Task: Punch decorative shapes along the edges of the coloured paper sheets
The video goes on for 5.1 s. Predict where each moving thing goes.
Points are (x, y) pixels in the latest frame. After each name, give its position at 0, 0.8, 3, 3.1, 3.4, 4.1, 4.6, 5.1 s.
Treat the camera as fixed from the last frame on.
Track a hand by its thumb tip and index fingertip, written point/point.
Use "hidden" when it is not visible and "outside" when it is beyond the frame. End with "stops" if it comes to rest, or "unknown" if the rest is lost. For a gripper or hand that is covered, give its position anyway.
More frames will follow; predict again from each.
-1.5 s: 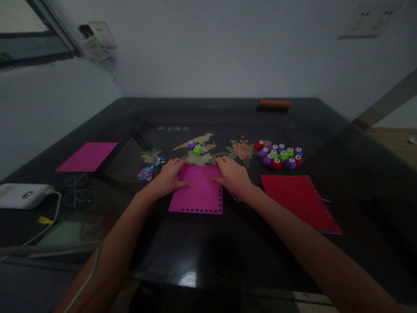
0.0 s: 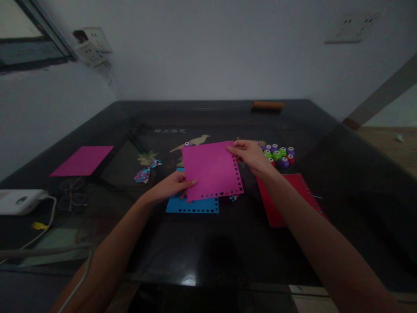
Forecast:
pink paper sheet with punched edges: (212, 170) (213, 169) (224, 172) (218, 163) (215, 148) (212, 154) (212, 155) (216, 157)
green craft punch: hidden hidden hidden hidden (250, 175) (241, 188) stops
left hand: (199, 184)/(191, 193) (202, 189)/(193, 199) (217, 196)/(214, 202) (214, 187)/(210, 195) (219, 173)/(216, 184) (225, 185)/(225, 194) (223, 184)/(224, 192) unknown
right hand: (226, 148)/(229, 151) (228, 144)/(230, 150) (240, 155)/(237, 149) (242, 163)/(239, 156) (251, 178)/(249, 168) (241, 191)/(239, 184) stops

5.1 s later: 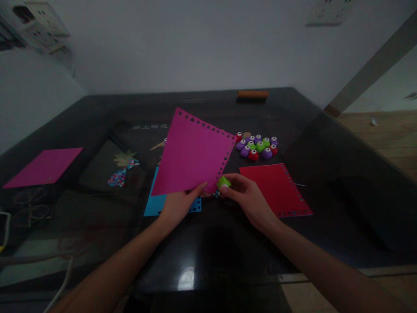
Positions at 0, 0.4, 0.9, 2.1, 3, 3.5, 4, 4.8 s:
right hand: (219, 189)/(220, 179) (216, 195)/(219, 184) (215, 195)/(218, 186) stops

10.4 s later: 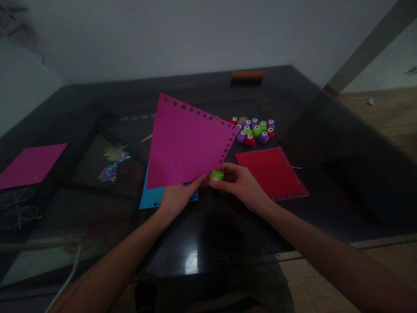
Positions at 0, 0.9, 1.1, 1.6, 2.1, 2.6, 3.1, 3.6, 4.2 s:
pink paper sheet with punched edges: (187, 143) (178, 138) (178, 138) (177, 136) (176, 136) (177, 137) (178, 137) (184, 142) (182, 137)
green craft punch: (216, 176) (223, 167) (224, 167) (224, 167) (229, 161) (233, 163) (229, 166) (224, 166) (232, 155)
left hand: (202, 174)/(201, 170) (196, 168)/(194, 163) (196, 167)/(195, 164) (195, 168)/(196, 166) (195, 167)/(196, 164) (195, 167)/(195, 166) (195, 167)/(192, 165) (195, 167)/(197, 171) (192, 165)/(191, 168)
right hand: (209, 185)/(210, 172) (226, 156)/(218, 168) (227, 156)/(215, 168) (228, 155)/(213, 171) (228, 153)/(220, 162) (233, 153)/(221, 168) (228, 156)/(220, 170) (221, 168)/(219, 162) (229, 164)/(231, 149)

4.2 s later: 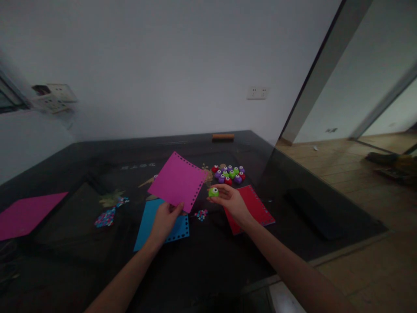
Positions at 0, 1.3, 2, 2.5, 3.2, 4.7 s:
pink paper sheet with punched edges: (178, 182) (180, 182) (195, 183) (215, 202) (223, 199) (247, 206)
green craft punch: (214, 192) (214, 177) hidden hidden hidden (214, 179)
left hand: (185, 203)/(184, 206) (185, 203)/(185, 207) (191, 204)/(188, 211) (202, 218)/(200, 227) (201, 214)/(201, 217) (225, 222)/(228, 209)
right hand: (212, 199)/(212, 188) (214, 180)/(212, 175) (242, 189)/(240, 188) (234, 196)/(233, 195) (238, 195)/(240, 193) (258, 199)/(259, 194)

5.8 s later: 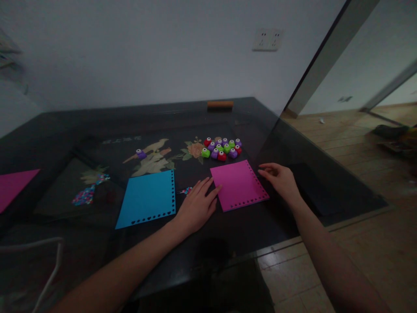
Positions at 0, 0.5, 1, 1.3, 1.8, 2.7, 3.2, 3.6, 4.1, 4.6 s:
blue paper sheet with punched edges: (149, 197) (149, 197) (149, 197) (149, 197) (149, 197) (148, 197) (148, 193) (145, 176) (167, 165) (185, 161)
left hand: (214, 200)/(221, 187) (214, 200)/(221, 187) (214, 200)/(220, 187) (217, 201)/(220, 185) (135, 174)/(141, 167) (141, 192)/(139, 175) (140, 191)/(138, 175) (128, 174)/(127, 177) (152, 179)/(153, 191) (165, 173)/(167, 187)
right hand: (257, 171)/(258, 169) (255, 174)/(255, 173) (254, 175)/(254, 173) (255, 172)/(255, 172) (254, 168)/(254, 166) (167, 185)/(170, 171) (164, 179)/(168, 176) (165, 163)/(168, 162) (184, 163)/(185, 164) (193, 180)/(197, 188)

